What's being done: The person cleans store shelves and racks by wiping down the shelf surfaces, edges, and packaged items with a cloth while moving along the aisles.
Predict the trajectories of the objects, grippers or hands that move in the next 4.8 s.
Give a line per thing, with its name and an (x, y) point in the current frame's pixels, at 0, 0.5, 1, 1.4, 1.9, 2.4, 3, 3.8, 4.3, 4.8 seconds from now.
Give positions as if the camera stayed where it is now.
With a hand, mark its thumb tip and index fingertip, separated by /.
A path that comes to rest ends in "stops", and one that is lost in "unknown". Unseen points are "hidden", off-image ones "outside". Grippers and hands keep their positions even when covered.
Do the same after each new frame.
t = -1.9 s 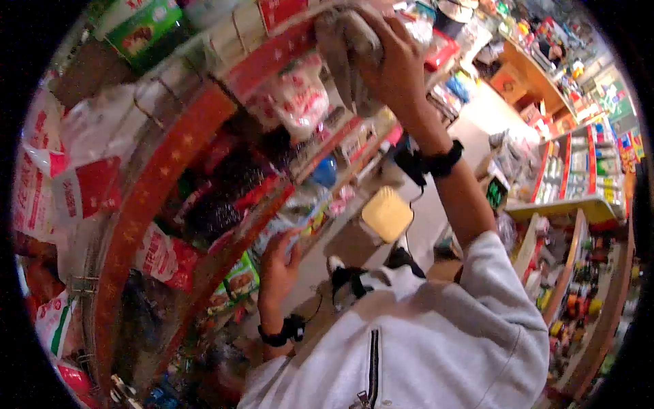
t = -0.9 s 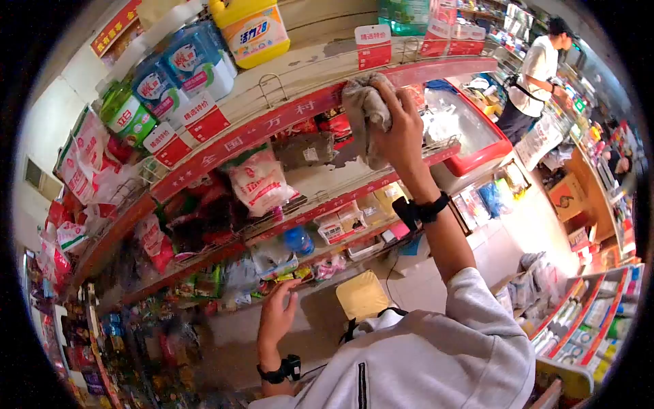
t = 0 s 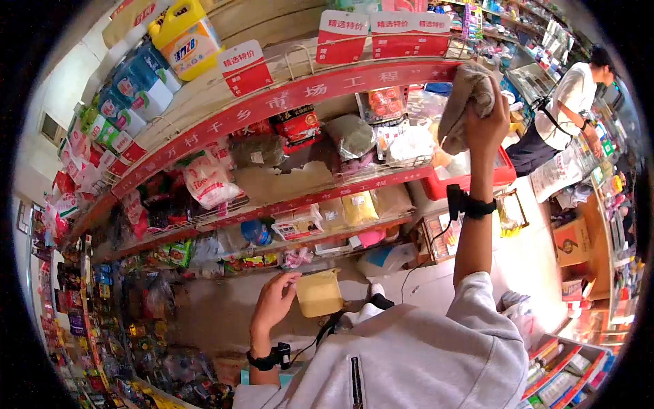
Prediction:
gray cleaning cloth: (466, 100) (405, 184) (316, 260) (282, 289) (275, 306) (273, 314) (270, 310) (312, 326) (398, 321) (463, 309)
left hand: (295, 286)/(297, 274) (285, 271)/(281, 257) (303, 293)/(295, 271) (275, 314)/(274, 298) (271, 311)/(280, 305) (267, 317)/(277, 310) (273, 312)/(277, 304) (283, 324)/(295, 315) (386, 324)/(381, 312) (469, 304)/(463, 298)
right hand: (473, 100)/(488, 75) (413, 183)/(415, 164) (322, 264)/(313, 238) (295, 293)/(277, 275) (283, 313)/(271, 295) (283, 321)/(272, 306) (281, 325)/(274, 299) (320, 322)/(320, 307) (421, 315)/(419, 302) (475, 308)/(473, 303)

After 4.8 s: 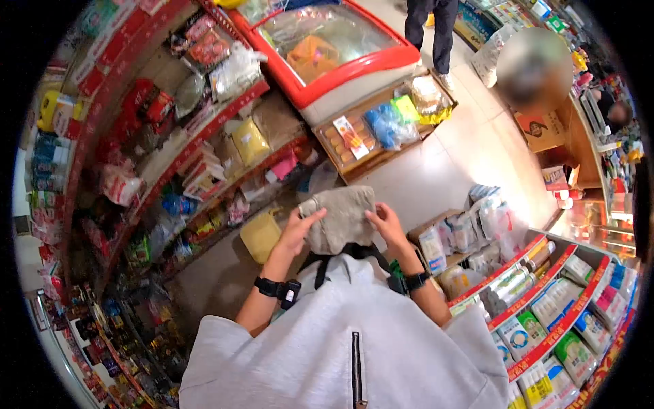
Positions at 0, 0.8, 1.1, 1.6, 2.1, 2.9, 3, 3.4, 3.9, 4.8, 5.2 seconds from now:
gray cleaning cloth: (340, 217) (416, 147) (470, 133) (521, 113) (528, 75) (532, 52) (533, 55) (528, 56) (506, 39) (463, 11) outside
left hand: (325, 210)/(324, 203) (407, 127)/(408, 127) (468, 117)/(466, 118) (516, 101)/(513, 99) (521, 62)/(517, 66) (530, 38)/(528, 46) (534, 43)/(530, 46) (523, 60)/(518, 59) (510, 49)/(498, 47) (473, 44)/(479, 48) (444, 20)/(450, 24)
right hand: (367, 212)/(369, 207) (436, 150)/(433, 151) (484, 144)/(479, 144) (533, 120)/(523, 115) (536, 76)/(534, 80) (532, 52)/(533, 53) (534, 54)/(536, 54) (533, 49)/(527, 48) (509, 30)/(500, 31) (464, 10)/(454, 9) outside

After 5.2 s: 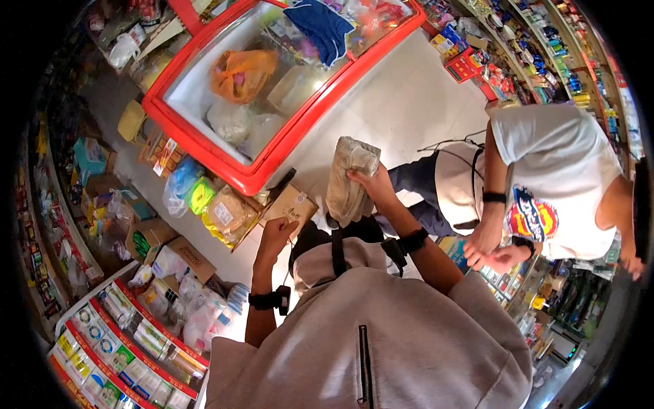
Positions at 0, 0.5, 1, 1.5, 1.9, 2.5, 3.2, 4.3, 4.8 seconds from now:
gray cleaning cloth: (349, 179) (386, 65) (418, 38) (453, 37) (477, 40) (495, 34) outside outside outside
left hand: (297, 223)/(284, 234) (327, 121)/(324, 131) (358, 53)/(361, 59) (384, 25)/(387, 29) (423, 20)/(428, 21) (448, 12)/(452, 12) outside outside outside
right hand: (348, 172)/(352, 158) (388, 58)/(388, 55) (423, 32)/(422, 32) (459, 32)/(459, 35) (482, 38)/(481, 40) (499, 32)/(497, 34) outside outside outside

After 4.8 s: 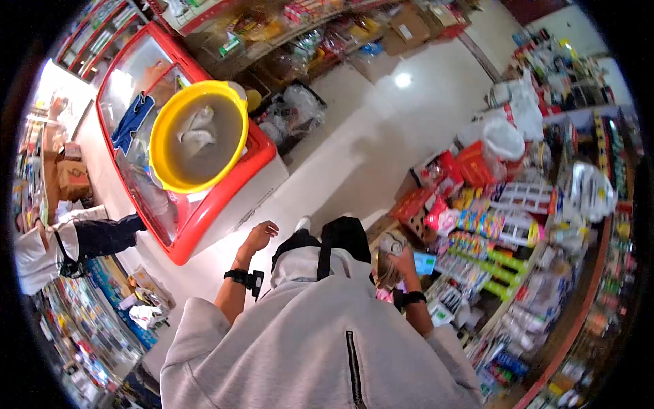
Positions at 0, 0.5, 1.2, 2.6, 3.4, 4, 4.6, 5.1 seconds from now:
gray cleaning cloth: (389, 254) (423, 143) (399, 32) outside outside outside outside outside
left hand: (264, 235)/(277, 231) (303, 174)/(315, 165) (319, 78)/(322, 75) outside outside outside outside outside
right hand: (388, 254)/(397, 240) (419, 141)/(423, 128) (396, 29)/(395, 21) outside outside outside outside outside

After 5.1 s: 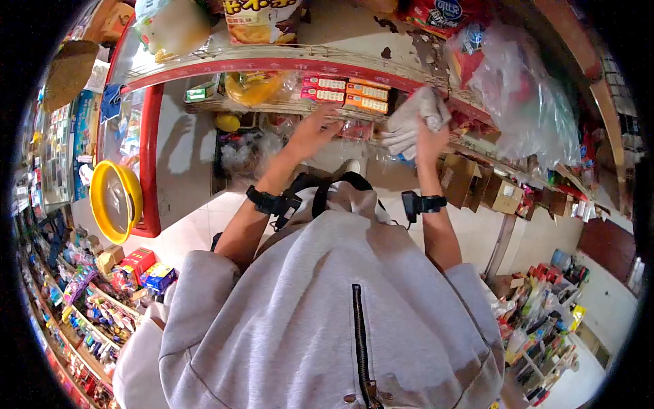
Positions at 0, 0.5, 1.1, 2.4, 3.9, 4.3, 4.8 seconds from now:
gray cleaning cloth: (414, 119) (302, 79) (270, 76) (184, 101) hidden hidden hidden
left hand: (340, 125)/(338, 106) (308, 115)/(280, 83) (273, 104)/(251, 79) (188, 109)/(177, 98) unknown
right hand: (419, 110)/(436, 106) (290, 92)/(309, 77) (278, 92)/(291, 78) (341, 123)/(340, 120) unknown

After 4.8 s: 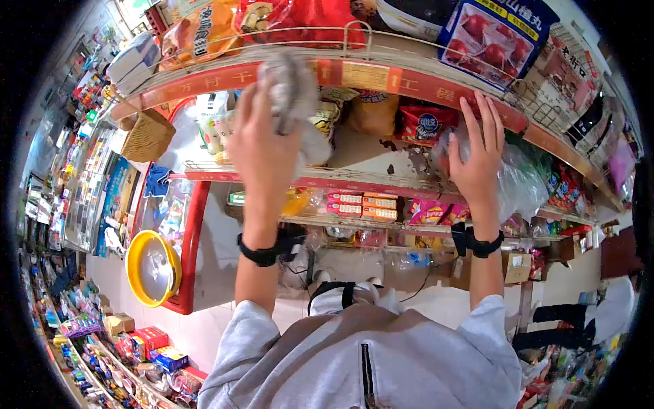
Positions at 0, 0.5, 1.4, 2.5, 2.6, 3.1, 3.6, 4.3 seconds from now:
gray cleaning cloth: (292, 97) (387, 106) (523, 148) (550, 174) (547, 165) (538, 164) (543, 159) (552, 175)
left hand: (293, 118)/(273, 73) (376, 130)/(364, 81) (505, 169)/(522, 132) (520, 225)/(551, 174) (523, 209)/(544, 156) (524, 184)/(531, 156) (520, 162)/(539, 130) (518, 155)/(544, 133)
right hand: (459, 134)/(463, 98) (434, 168)/(445, 130) (498, 202)/(511, 181) (536, 184)/(557, 171) (538, 172)/(553, 158) (542, 163)/(564, 156) (538, 165)/(560, 147) (556, 172)/(578, 163)

